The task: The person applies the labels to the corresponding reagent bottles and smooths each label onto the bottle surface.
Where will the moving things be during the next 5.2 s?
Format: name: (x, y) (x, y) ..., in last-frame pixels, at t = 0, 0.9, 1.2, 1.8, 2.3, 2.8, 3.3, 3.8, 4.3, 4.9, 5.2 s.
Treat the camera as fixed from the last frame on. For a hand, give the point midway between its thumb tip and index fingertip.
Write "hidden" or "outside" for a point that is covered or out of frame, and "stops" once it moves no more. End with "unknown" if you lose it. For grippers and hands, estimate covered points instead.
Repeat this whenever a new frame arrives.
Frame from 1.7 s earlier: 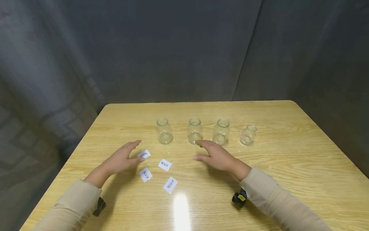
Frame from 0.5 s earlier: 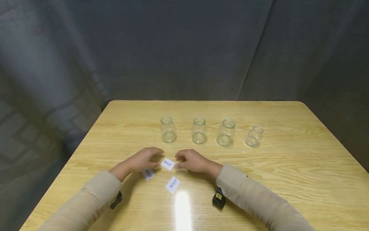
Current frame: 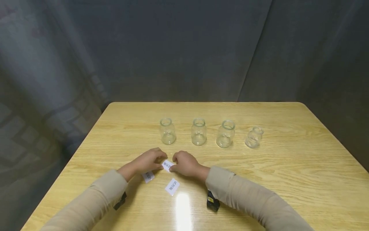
white printed label: (167, 166) (168, 165) (168, 166) (169, 163) (172, 156) (175, 151) (176, 148) (178, 148) (181, 154) (183, 155) (180, 152)
left hand: (167, 164) (168, 167) (167, 167) (170, 164) (170, 156) (172, 152) (174, 153) stops
right hand: (172, 168) (173, 170) (173, 169) (174, 165) (176, 157) (179, 155) (181, 150) (182, 149) (183, 151) (183, 152) (185, 149)

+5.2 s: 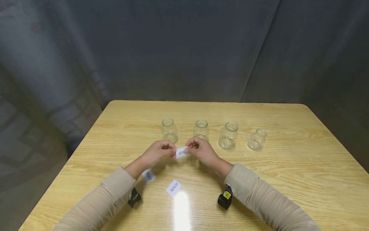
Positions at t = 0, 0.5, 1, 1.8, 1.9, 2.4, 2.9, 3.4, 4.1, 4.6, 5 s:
white printed label: (182, 153) (180, 152) (181, 155) (182, 156) (182, 157) (182, 159) (182, 155) (181, 153) (178, 153) (176, 148) (174, 145)
blank white label backing paper: hidden hidden hidden (177, 156) (177, 157) (173, 158) (172, 160) (172, 163) (175, 164) stops
left hand: (178, 152) (181, 154) (182, 155) (176, 155) (176, 156) (173, 156) (170, 160) (170, 158) (175, 153) (173, 149) (171, 145)
right hand: (187, 150) (182, 156) (183, 157) (183, 158) (183, 159) (185, 160) (186, 156) (184, 151) (180, 149) (180, 146) (180, 144)

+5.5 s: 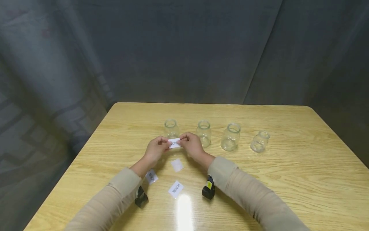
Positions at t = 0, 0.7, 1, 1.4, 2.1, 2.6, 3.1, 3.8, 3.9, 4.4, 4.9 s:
left hand: (171, 144) (170, 142) (169, 141) (169, 140) (167, 139) (167, 135) (167, 136) (167, 135) (167, 135) (165, 137) (158, 144)
right hand: (180, 142) (179, 140) (178, 139) (178, 139) (177, 136) (177, 132) (177, 133) (177, 133) (177, 132) (180, 136) (174, 148)

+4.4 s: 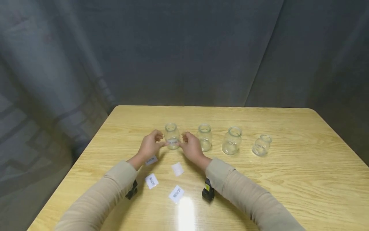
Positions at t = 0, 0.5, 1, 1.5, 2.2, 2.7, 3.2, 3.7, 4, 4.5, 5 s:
white printed label: (151, 160) (151, 160) (151, 160) (150, 160) (151, 159) (152, 158) (156, 159) (163, 157) (165, 158) (168, 159) (170, 160)
left hand: (166, 140) (159, 148) (152, 156) (147, 161) (150, 162) (152, 162) (155, 160) (157, 156) (159, 158) (162, 159) (164, 160)
right hand: (181, 140) (174, 152) (163, 156) (157, 158) (154, 160) (156, 162) (159, 159) (164, 155) (166, 156) (170, 156) (172, 158)

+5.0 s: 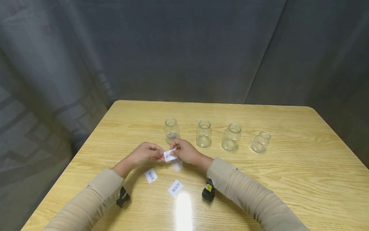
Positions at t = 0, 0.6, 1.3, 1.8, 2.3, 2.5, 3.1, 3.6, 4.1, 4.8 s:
white printed label: (170, 155) (171, 154) (172, 154) (173, 154) (176, 155) (178, 155) (180, 159) (186, 158) (198, 152) (200, 155)
blank white label backing paper: hidden hidden hidden hidden (174, 156) (174, 155) (175, 159) (181, 159) (187, 159) (194, 169)
left hand: (164, 156) (166, 155) (169, 154) (174, 156) (173, 154) (173, 153) (175, 156) (181, 157) (184, 157) (196, 161)
right hand: (172, 153) (173, 152) (175, 156) (173, 158) (178, 156) (179, 155) (182, 161) (190, 157) (202, 151) (204, 152)

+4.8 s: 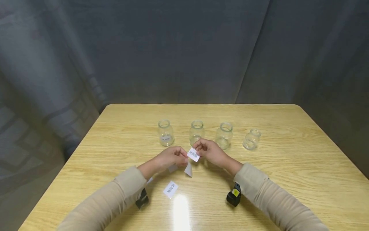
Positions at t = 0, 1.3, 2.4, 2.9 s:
white printed label: (194, 155) (197, 146) (198, 142) (197, 142)
left hand: (190, 161) (195, 146) (195, 142) (194, 142)
right hand: (197, 151) (203, 145) (204, 141) (204, 139)

